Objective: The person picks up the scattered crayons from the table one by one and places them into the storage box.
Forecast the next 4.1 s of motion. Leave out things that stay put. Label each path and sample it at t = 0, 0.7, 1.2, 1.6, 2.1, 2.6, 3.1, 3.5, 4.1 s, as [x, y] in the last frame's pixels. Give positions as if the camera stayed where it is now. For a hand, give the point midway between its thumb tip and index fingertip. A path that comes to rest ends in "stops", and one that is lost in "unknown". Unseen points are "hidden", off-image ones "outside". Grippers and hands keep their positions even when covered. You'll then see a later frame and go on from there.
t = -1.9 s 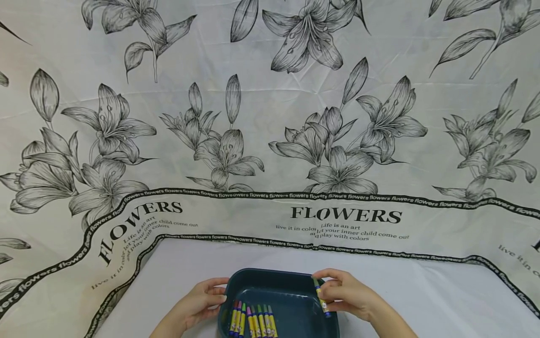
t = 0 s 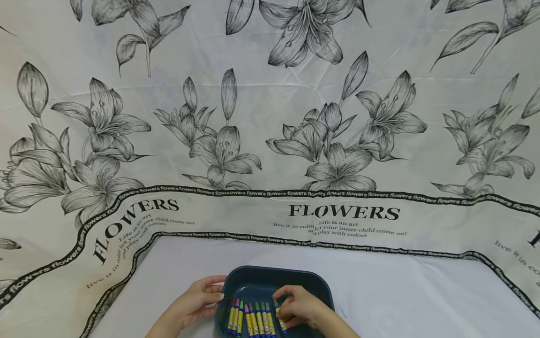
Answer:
right hand: [283, 305] [281, 306] [286, 297] [295, 282] [311, 278] [325, 278] [341, 279] [354, 286] [367, 297]

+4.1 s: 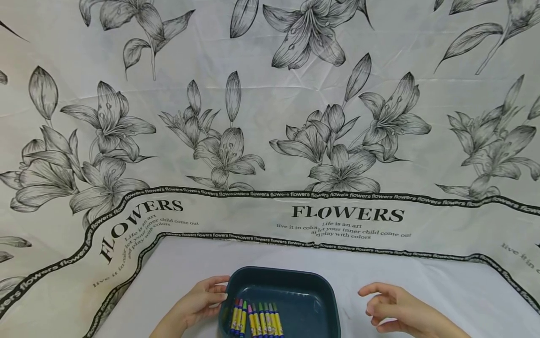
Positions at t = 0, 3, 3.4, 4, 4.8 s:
reddish-brown crayon with yellow wrapper: hidden hidden hidden [345, 322] [309, 310]

